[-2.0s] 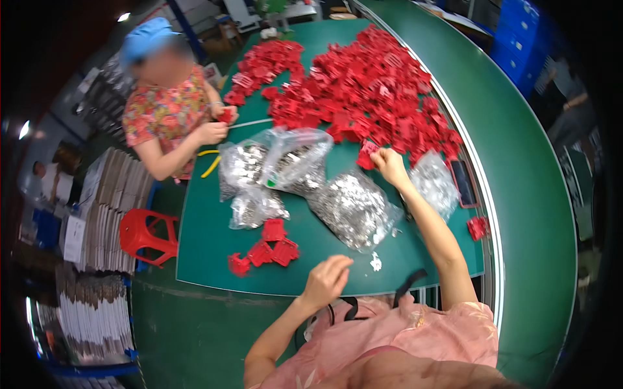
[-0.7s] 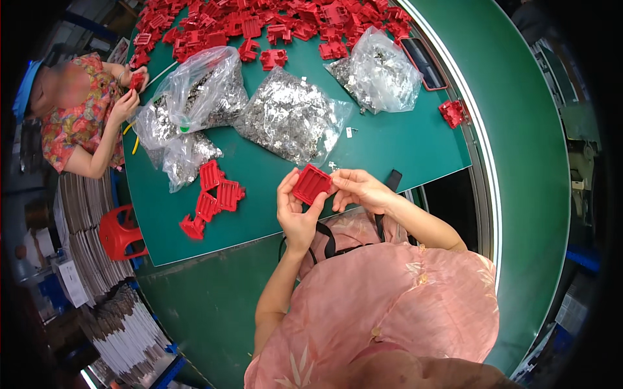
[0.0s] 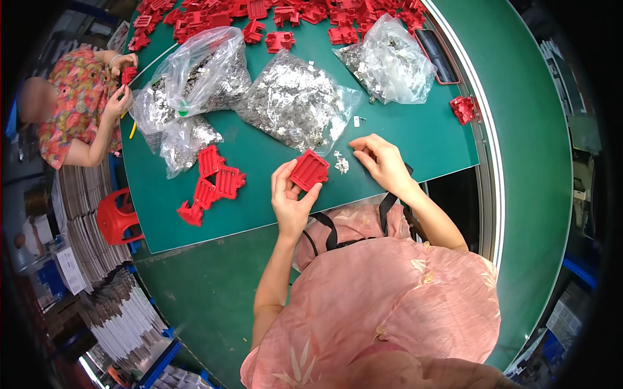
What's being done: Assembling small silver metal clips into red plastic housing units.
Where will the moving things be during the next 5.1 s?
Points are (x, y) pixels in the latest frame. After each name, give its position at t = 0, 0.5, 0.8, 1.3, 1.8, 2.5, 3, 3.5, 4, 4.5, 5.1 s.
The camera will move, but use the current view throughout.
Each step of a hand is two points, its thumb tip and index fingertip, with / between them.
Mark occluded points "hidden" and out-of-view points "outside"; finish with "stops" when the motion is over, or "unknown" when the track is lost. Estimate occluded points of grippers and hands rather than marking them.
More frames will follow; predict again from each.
red plastic housing: (309, 170) (313, 169) (324, 164) (319, 161) (324, 164) (320, 165) (306, 157) (301, 160) (317, 170) (333, 177) (331, 182)
left hand: (319, 184)/(296, 159) (323, 181)/(295, 159) (335, 177)/(308, 156) (332, 173)/(309, 160) (329, 176)/(310, 162) (331, 176)/(307, 160) (320, 169)/(300, 151) (307, 173)/(293, 151) (329, 182)/(302, 161) (344, 184)/(323, 158) (344, 186)/(317, 154)
right hand: (357, 153)/(353, 145) (344, 154)/(347, 150) (349, 162)/(343, 159) (321, 175)/(324, 172) (332, 190)/(322, 176) (328, 140)/(331, 135) (341, 144)/(332, 140) (343, 146)/(321, 141) (359, 147)/(348, 147) (333, 163)/(322, 159) (330, 174)/(317, 163)

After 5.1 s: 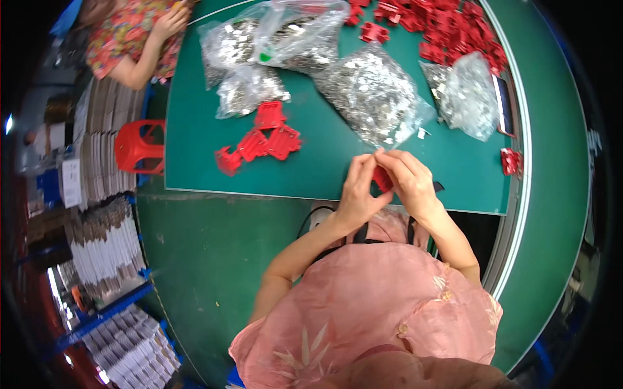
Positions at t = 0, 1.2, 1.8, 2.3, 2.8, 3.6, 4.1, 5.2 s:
left hand: (390, 187)/(381, 147) (373, 177)/(369, 158) (383, 183)/(374, 155) (388, 182)/(372, 149) (388, 185)/(374, 152) (379, 184)/(367, 153) stops
right hand: (387, 170)/(381, 155) (375, 196)/(373, 175) (420, 133)/(423, 131) (407, 162)/(407, 154) (398, 165)/(397, 145) (424, 135)/(427, 128) (434, 139)/(428, 137) (396, 170)/(401, 152)

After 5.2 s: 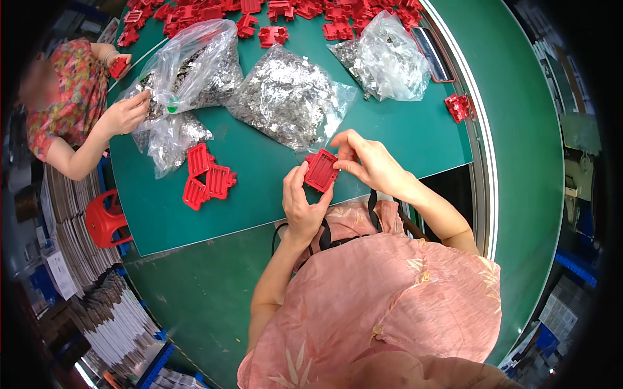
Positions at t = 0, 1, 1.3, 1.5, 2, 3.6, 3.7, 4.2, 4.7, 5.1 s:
red plastic housing: (320, 170) (249, 173) (222, 181) (210, 187) hidden (209, 188) stops
red plastic housing: (274, 36) (274, 36) (274, 36) (274, 36) (272, 35) (275, 160) (277, 161) (296, 169) (313, 170) (318, 171)
left hand: (329, 183)/(304, 161) (259, 182)/(231, 169) (233, 189)/(206, 179) (220, 196)/(194, 185) (284, 45)/(252, 32) (267, 180)/(272, 143) (269, 180)/(276, 145) (308, 191)/(285, 141) (328, 184)/(300, 154) (334, 184)/(303, 154)
right hand: (337, 165)/(336, 146) (590, 161)/(565, 206) unknown

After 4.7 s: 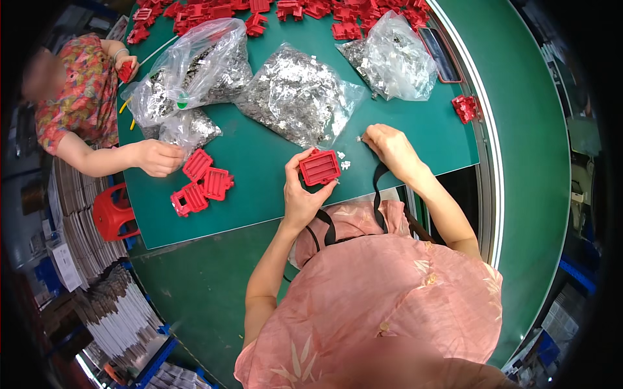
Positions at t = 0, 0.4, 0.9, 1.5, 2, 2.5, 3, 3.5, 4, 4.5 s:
red plastic housing: (319, 167) (324, 169) (319, 170) (314, 168) (312, 164) (314, 163) (316, 161) (329, 159) (328, 162) (306, 165)
left hand: (334, 182)/(307, 152) (340, 183)/(310, 152) (345, 178)/(310, 163) (343, 173)/(310, 162) (339, 170)/(309, 164) (338, 171)/(311, 165) (336, 171)/(310, 166) (331, 172)/(309, 169) (337, 171)/(304, 165) (320, 170)/(285, 166)
right hand: (369, 141)/(375, 138) (368, 136)/(366, 134) (353, 158)/(349, 150) (343, 169)/(335, 162) (322, 178)/(326, 173) (320, 178)/(326, 176) (318, 178)/(325, 176) (318, 184)/(325, 181) (382, 108)/(381, 104) (347, 179)/(344, 164)

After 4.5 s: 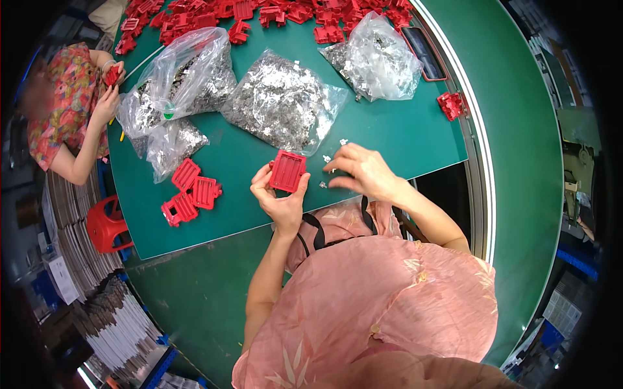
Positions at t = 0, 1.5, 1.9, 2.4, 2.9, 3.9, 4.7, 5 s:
red plastic housing: (287, 171) (307, 169) (304, 167) (308, 175) (311, 174) (314, 172) (314, 172) (319, 170)
left hand: (307, 175)/(272, 172) (325, 176)/(291, 169) (323, 174)/(288, 167) (327, 180)/(295, 174) (329, 184)/(296, 171) (330, 181)/(299, 170) (333, 181)/(300, 169) (336, 180)/(304, 167)
right hand: (335, 182)/(331, 167) (320, 124)/(319, 118) (322, 150)/(315, 132) (321, 166)/(315, 140) (381, 53)/(380, 46) (392, 60)/(395, 59) (382, 127)/(384, 125) (386, 123)/(385, 121)

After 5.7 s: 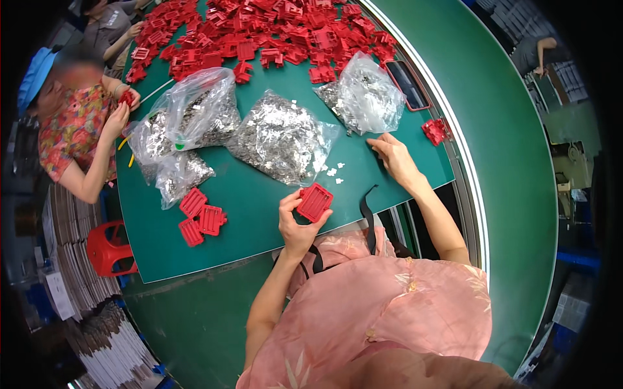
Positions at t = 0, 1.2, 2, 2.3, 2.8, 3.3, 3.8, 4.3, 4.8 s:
red plastic housing: (314, 202) (319, 202) (316, 203) (316, 211) (234, 207) (217, 200) stops
red plastic housing: (322, 74) (322, 74) (322, 74) (322, 74) (316, 73) (299, 106) (336, 211) (316, 205) (318, 202)
left hand: (329, 211)/(299, 199) (334, 212)/(304, 200) (334, 209)/(306, 202) (336, 218)/(306, 209) (247, 212)/(219, 209) (258, 204)/(223, 192) (341, 232)/(324, 179) (330, 217)/(307, 194) (331, 210)/(305, 193)
right hand: (375, 151)/(369, 142) (373, 153)/(370, 144) (328, 191)/(323, 180) (324, 198)/(318, 192) (316, 71)/(314, 64) (314, 94)/(301, 97) (340, 181)/(325, 193) (341, 170)/(337, 163) (355, 161)/(350, 161)

